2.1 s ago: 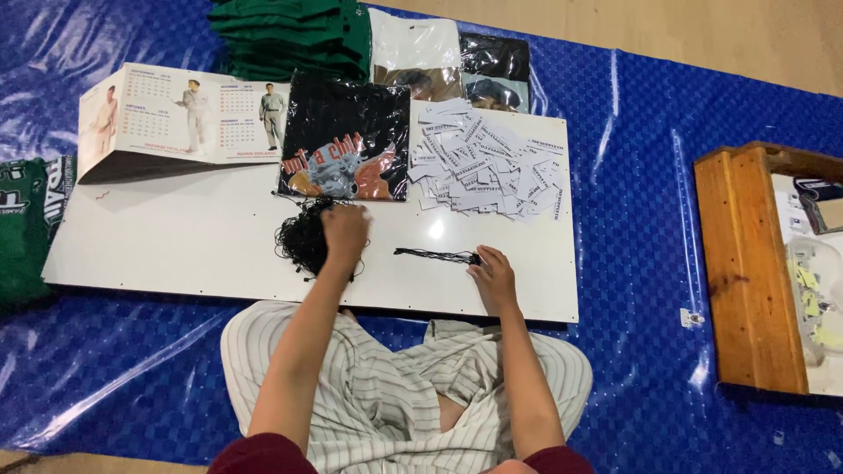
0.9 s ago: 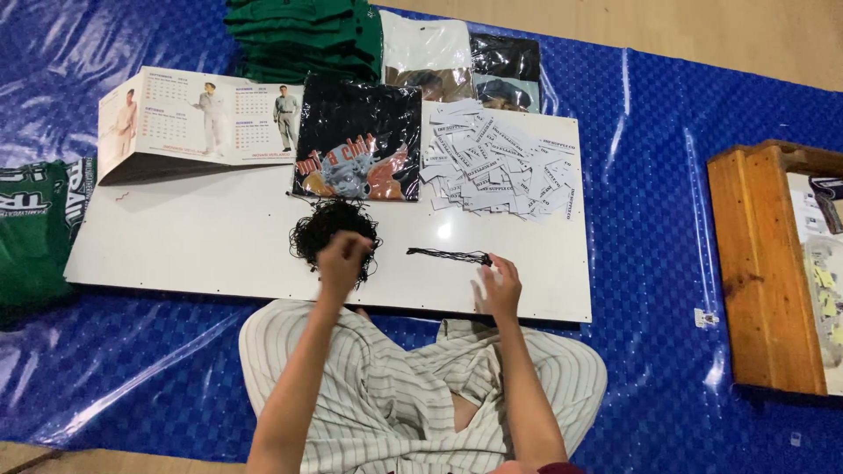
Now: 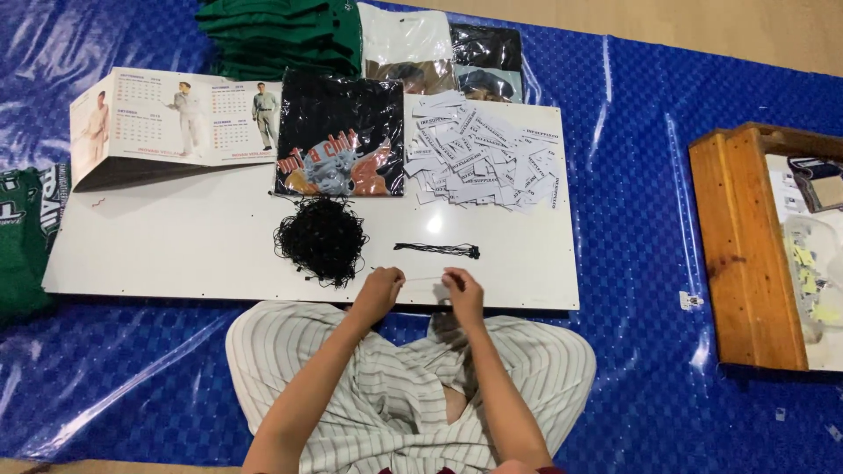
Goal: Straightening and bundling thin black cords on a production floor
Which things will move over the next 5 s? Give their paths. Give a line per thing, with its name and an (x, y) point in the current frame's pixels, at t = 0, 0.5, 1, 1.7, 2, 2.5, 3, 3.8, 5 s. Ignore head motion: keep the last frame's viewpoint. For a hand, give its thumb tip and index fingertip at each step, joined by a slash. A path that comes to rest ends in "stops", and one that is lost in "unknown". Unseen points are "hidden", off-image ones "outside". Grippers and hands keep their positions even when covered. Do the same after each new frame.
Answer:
thin black cord: (423, 278) (438, 249) hidden hidden hidden hidden hidden hidden hidden
thin black cord: hidden hidden hidden hidden hidden hidden (311, 218) (396, 279) hidden
left hand: (404, 280)/(403, 279) (398, 246)/(395, 246) (402, 244)/(400, 241) (358, 227)/(356, 223) (338, 229)/(339, 227) (341, 234)/(337, 230) (304, 217)/(301, 216) (412, 287)/(412, 284) (399, 242)/(400, 242)
right hand: (445, 276)/(445, 269) (480, 251)/(481, 249) (480, 247)/(481, 245) (481, 251)/(483, 247) (483, 253)/(484, 247) (484, 254)/(484, 248) (484, 255)/(484, 248) (413, 288)/(412, 282) (482, 246)/(495, 238)

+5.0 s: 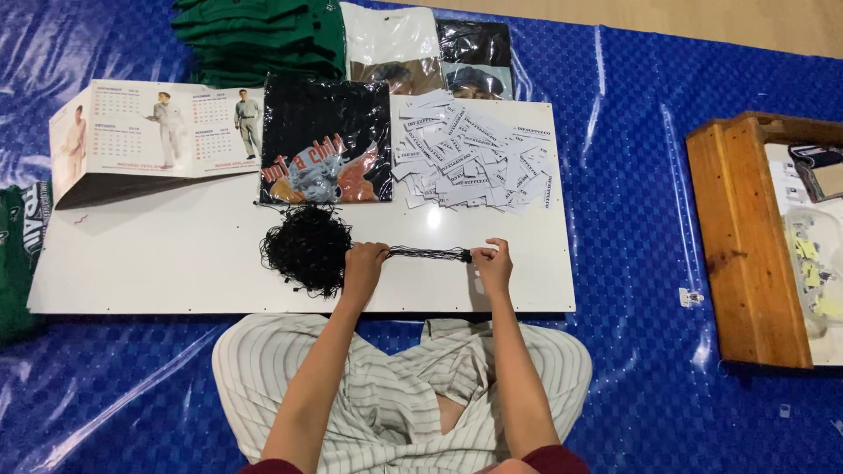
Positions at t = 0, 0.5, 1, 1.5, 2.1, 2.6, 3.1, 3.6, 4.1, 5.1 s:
thin black cord: hidden hidden hidden hidden hidden (289, 208) (394, 289) (413, 286) (428, 262) hidden
left hand: (387, 251)/(389, 251) (387, 249)/(387, 249) (388, 248)/(388, 248) (344, 226)/(342, 224) (330, 223)/(325, 218) (280, 207)/(281, 208) (403, 291)/(402, 287) (400, 289)/(398, 287) (385, 262)/(384, 262) (391, 250)/(390, 249)
right hand: (474, 252)/(487, 243) (473, 252)/(485, 242) (472, 253)/(482, 242) (476, 252)/(482, 246) (475, 255)/(479, 248) (478, 253)/(481, 247) (411, 297)/(413, 283) (429, 286)/(430, 284) (473, 265)/(472, 264) (473, 254)/(474, 254)

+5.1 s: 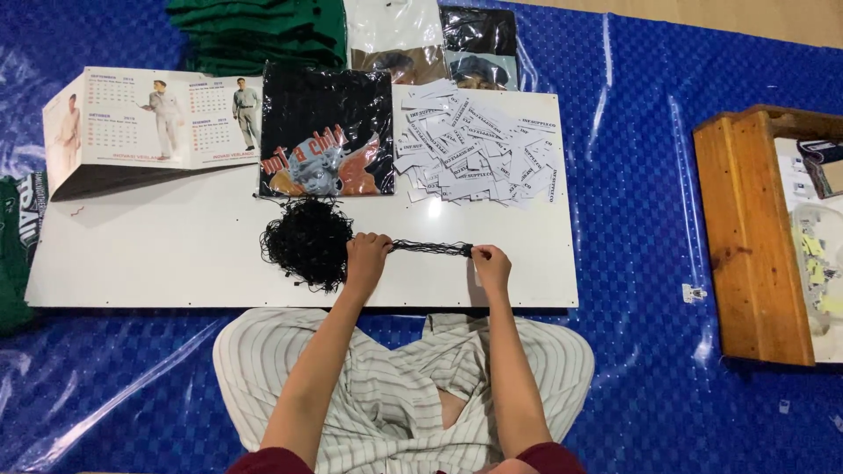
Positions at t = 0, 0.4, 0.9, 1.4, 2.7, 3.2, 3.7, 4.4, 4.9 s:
left hand: (391, 246)/(390, 244) (395, 248)/(394, 235) (418, 266)/(406, 236) (418, 267)/(406, 236) (407, 249)/(406, 248) (406, 249)/(404, 249) (405, 249)/(404, 247) (293, 239)/(293, 234) (302, 240)/(302, 238)

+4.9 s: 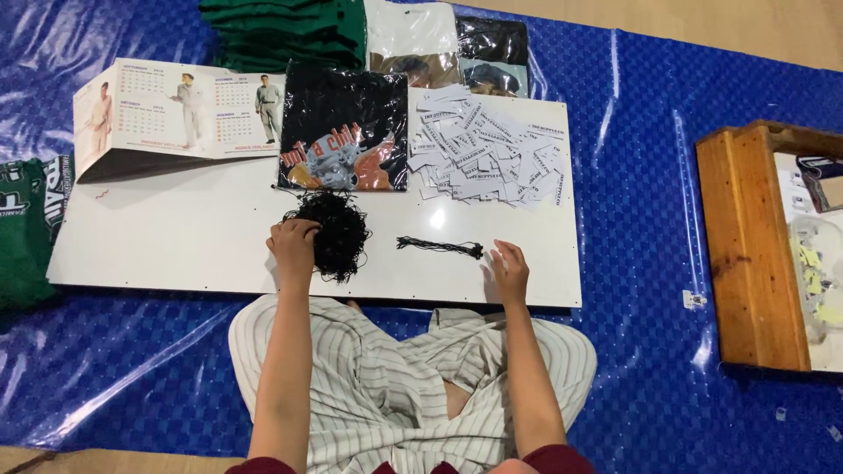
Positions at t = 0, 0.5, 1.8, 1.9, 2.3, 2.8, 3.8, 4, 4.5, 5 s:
thin black cord: hidden (289, 215) (436, 273) (440, 268) (441, 256) (442, 251) hidden hidden hidden hidden
left hand: (318, 229)/(318, 227) (279, 216)/(276, 213) (404, 277)/(403, 275) (397, 268)/(396, 268) (401, 251)/(402, 250) (405, 249)/(403, 246) (414, 246)/(414, 246) stops
right hand: (493, 250)/(494, 240) (494, 252)/(495, 241) (468, 271)/(470, 268) (481, 265)/(483, 263) (479, 261)/(482, 259) (482, 255)/(485, 256) (474, 257)/(469, 248) stops

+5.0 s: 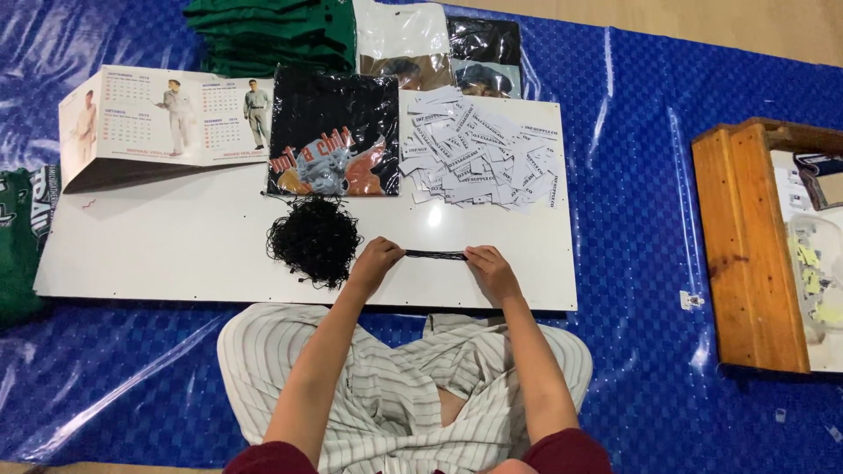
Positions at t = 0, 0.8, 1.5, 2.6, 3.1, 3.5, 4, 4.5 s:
thin black cord: hidden hidden hidden (292, 238) (339, 257) (373, 286) (386, 289) (405, 281)
left hand: (401, 256)/(402, 256) (342, 232)/(342, 225) (310, 254)/(303, 249) (290, 238)/(287, 235) (349, 262)/(346, 259) (405, 301)/(402, 288) (399, 293)/(401, 290) (364, 271)/(364, 270)
right hand: (469, 258)/(462, 254) (468, 260)/(465, 248) (496, 258)/(492, 246) (481, 268)/(478, 256) (463, 276)/(460, 265) (404, 303)/(404, 294) (423, 293)/(418, 295) (450, 286)/(446, 285)

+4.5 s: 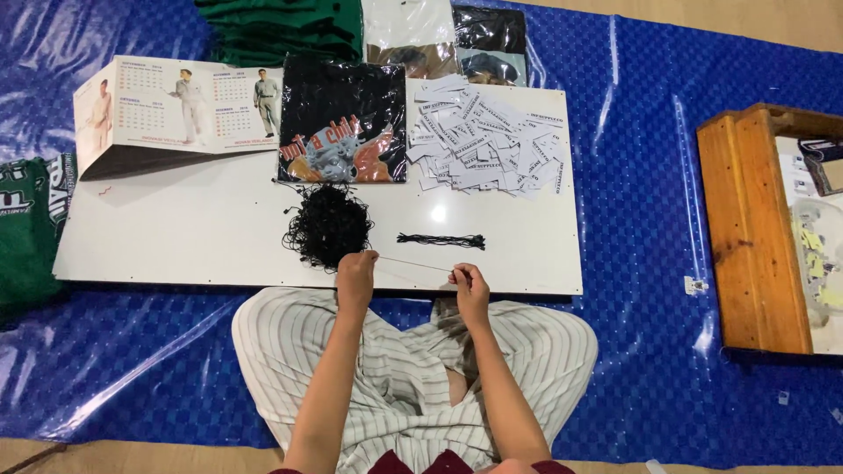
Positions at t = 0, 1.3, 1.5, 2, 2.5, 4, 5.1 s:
thin black cord: (415, 265) (434, 261) (439, 255) (440, 250) (436, 252) (449, 259) (443, 247)
left hand: (374, 256)/(375, 255) (388, 259)/(389, 257) (396, 254)/(398, 253) (402, 247)/(396, 246) (394, 249)/(390, 250) (419, 265)/(419, 263) (406, 246)/(401, 245)
right hand: (459, 269)/(455, 268) (482, 264)/(479, 261) (485, 257)/(485, 253) (483, 252)/(483, 249) (481, 252)/(483, 249) (489, 257)/(490, 257) (485, 251)/(488, 250)

